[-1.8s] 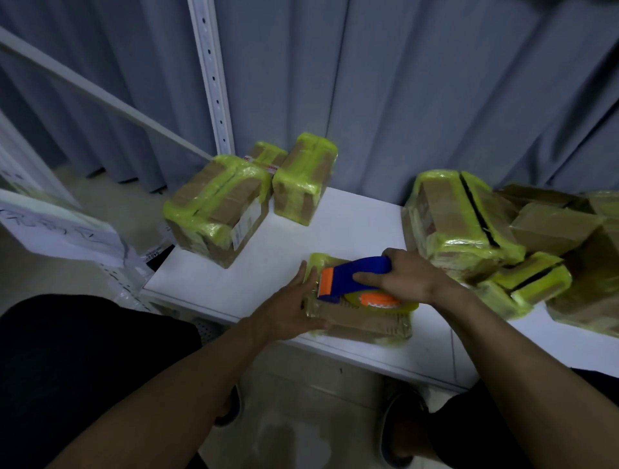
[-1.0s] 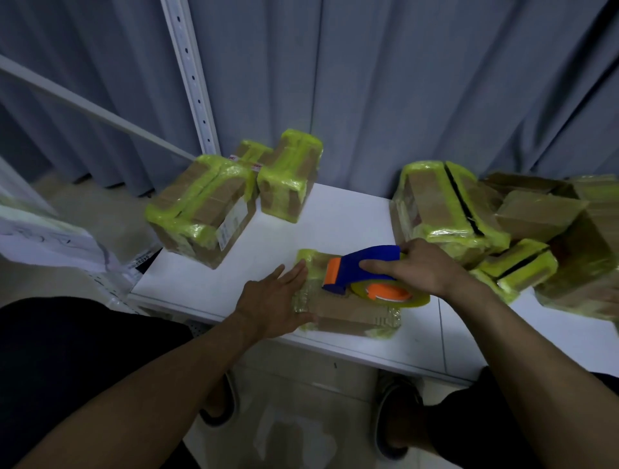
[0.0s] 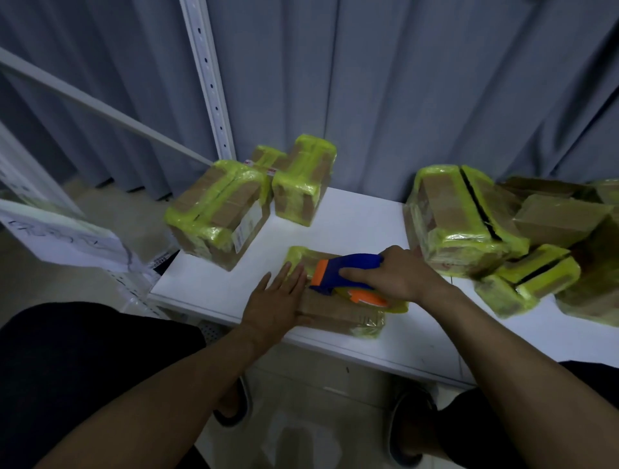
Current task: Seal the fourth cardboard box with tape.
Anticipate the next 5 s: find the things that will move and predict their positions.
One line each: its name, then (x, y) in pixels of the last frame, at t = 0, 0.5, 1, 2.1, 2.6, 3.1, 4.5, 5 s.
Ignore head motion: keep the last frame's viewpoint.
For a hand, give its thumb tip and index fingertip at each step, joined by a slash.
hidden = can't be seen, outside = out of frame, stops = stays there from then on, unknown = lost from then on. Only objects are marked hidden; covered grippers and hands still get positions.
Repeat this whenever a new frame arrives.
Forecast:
small cardboard box with yellow tape: (333, 295) (337, 295) (319, 287) (322, 290) (301, 283) (308, 283) (303, 291) (302, 291)
blue and orange tape dispenser: (355, 278) (384, 284) (360, 278) (380, 289) (357, 287) (380, 297) (386, 337) (383, 337)
left hand: (312, 323)/(300, 277) (313, 322)/(306, 278) (310, 313)/(301, 259) (314, 317)/(315, 273) (321, 322)/(313, 266) (320, 321)/(317, 271) (331, 336)/(328, 288) (328, 338)/(332, 292)
right hand: (340, 268)/(372, 279) (366, 274)/(402, 284) (336, 269)/(370, 272) (359, 278)/(395, 287) (340, 271)/(372, 287) (366, 283)/(397, 299) (378, 323)/(394, 344) (366, 320)/(388, 337)

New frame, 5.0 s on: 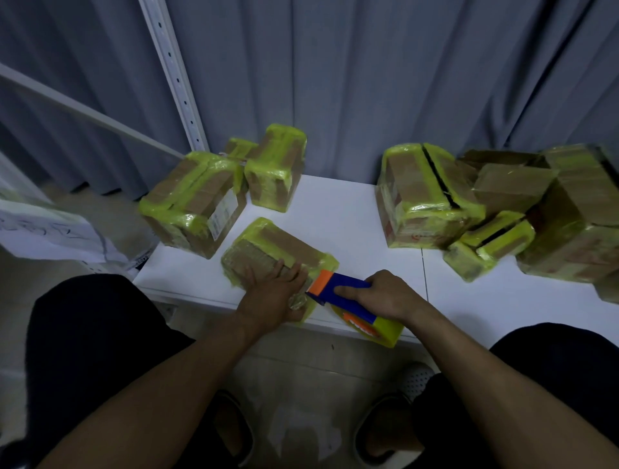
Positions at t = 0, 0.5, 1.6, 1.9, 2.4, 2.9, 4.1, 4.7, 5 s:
small cardboard box with yellow tape: (278, 268) (279, 264) (280, 261) (279, 262) (279, 261) (325, 262) stops
blue and orange tape dispenser: (352, 301) (378, 319) (348, 313) (343, 309) (374, 312) (382, 318) (353, 318) (349, 307) (362, 307)
left hand: (304, 310)/(306, 268) (305, 306)/(306, 266) (303, 271)/(306, 265) (303, 274)/(306, 264) (307, 294)/(311, 274) (318, 296)/(333, 275) (302, 289)/(307, 297) (281, 286)/(284, 290) (265, 280)/(266, 287)
right hand: (336, 286)/(357, 300) (364, 305)/(388, 326) (332, 297)/(355, 316) (327, 299)/(358, 308) (358, 296)/(388, 319) (377, 307)/(394, 333) (351, 317)/(366, 327) (344, 305)/(358, 313) (353, 303)/(379, 314)

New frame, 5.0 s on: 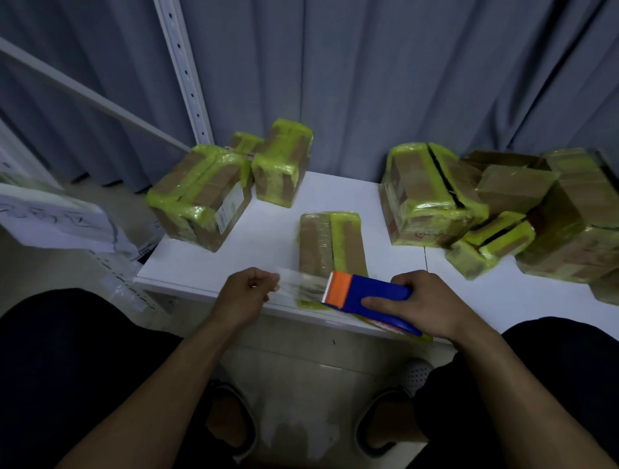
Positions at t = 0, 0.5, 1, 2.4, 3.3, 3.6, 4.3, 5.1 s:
small cardboard box with yellow tape: (333, 255) (333, 255) (333, 255) (336, 250) (335, 256) (333, 256) (325, 260) (316, 257)
blue and orange tape dispenser: (372, 300) (353, 297) (345, 293) (354, 292) (371, 301) (368, 302) (376, 304) (368, 308)
left hand: (275, 273)/(276, 280) (276, 282)/(275, 282) (294, 282)/(292, 280) (305, 288)/(309, 276) (314, 306)/(321, 286) (308, 297)/(314, 290) (294, 299)/(313, 282) (305, 287)/(311, 280)
right hand: (364, 296)/(388, 307) (331, 296)/(366, 292) (325, 295)/(361, 281) (335, 295)/(371, 288) (354, 305)/(385, 289) (350, 305)/(382, 293) (358, 308)/(391, 299) (354, 312)/(386, 310)

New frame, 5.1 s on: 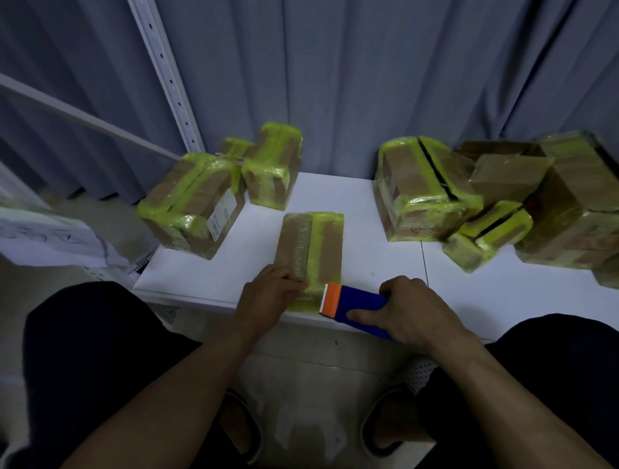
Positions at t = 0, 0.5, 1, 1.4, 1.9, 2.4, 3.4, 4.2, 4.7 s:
blue and orange tape dispenser: (362, 308) (368, 304) (366, 307) (361, 311) (368, 311) (387, 316) (357, 307) (370, 279) (378, 281)
left hand: (300, 291)/(306, 283) (295, 303)/(310, 276) (309, 319)/(319, 294) (297, 292)/(303, 275) (303, 303)/(310, 286) (306, 295)/(311, 287) (322, 305)/(312, 290) (293, 304)/(298, 278) (347, 313)/(333, 266)
right hand: (347, 313)/(381, 309) (352, 308)/(383, 298) (351, 308)/(382, 300) (348, 313)/(379, 314) (353, 315)/(386, 312) (372, 319)/(402, 316) (343, 307)/(370, 300) (362, 272)/(388, 292) (371, 274)/(395, 293)

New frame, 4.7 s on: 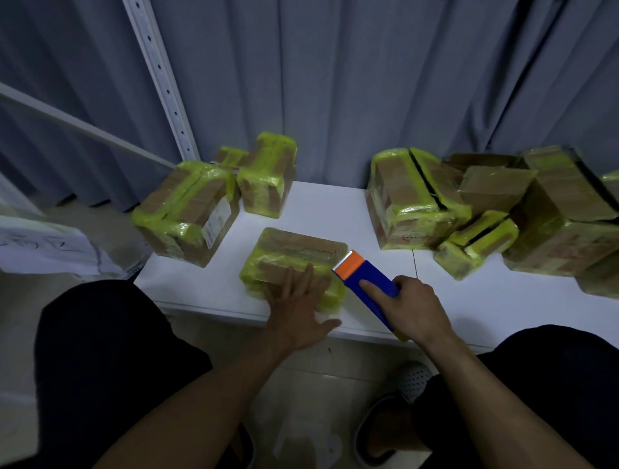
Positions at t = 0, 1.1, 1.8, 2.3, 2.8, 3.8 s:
small cardboard box with yellow tape: (295, 268) (314, 262) stops
blue and orange tape dispenser: (371, 288) (360, 300) (347, 300) (339, 301) (324, 298) (314, 293)
left hand: (341, 320)/(328, 274) (305, 281)/(302, 263) (302, 279)/(303, 279) (258, 276)/(259, 272) (255, 278)/(254, 276) (281, 285)/(278, 280)
right hand: (364, 281)/(388, 301) (348, 297)/(367, 302) (337, 310)/(359, 308) (329, 313)/(356, 307) (310, 307)/(337, 296) (299, 303)/(332, 278)

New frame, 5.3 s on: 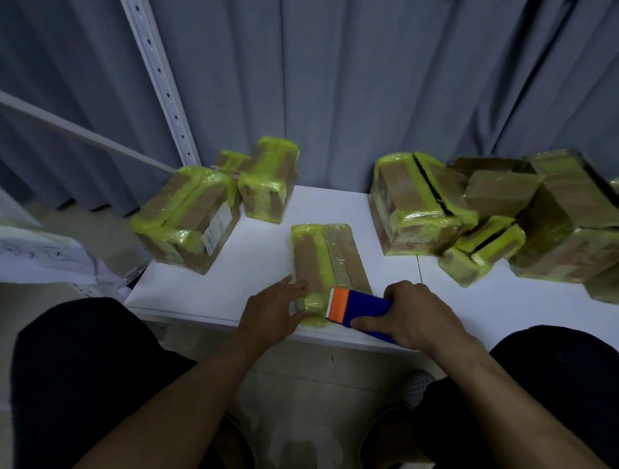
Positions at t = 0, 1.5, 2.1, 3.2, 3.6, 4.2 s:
small cardboard box with yellow tape: (329, 270) (323, 272) (322, 270) (317, 270) (309, 264) (304, 265)
left hand: (311, 310)/(307, 279) (301, 312)/(316, 290) (311, 332)/(318, 306) (311, 321)/(320, 302) (298, 309)/(311, 297) (307, 310)/(313, 297)

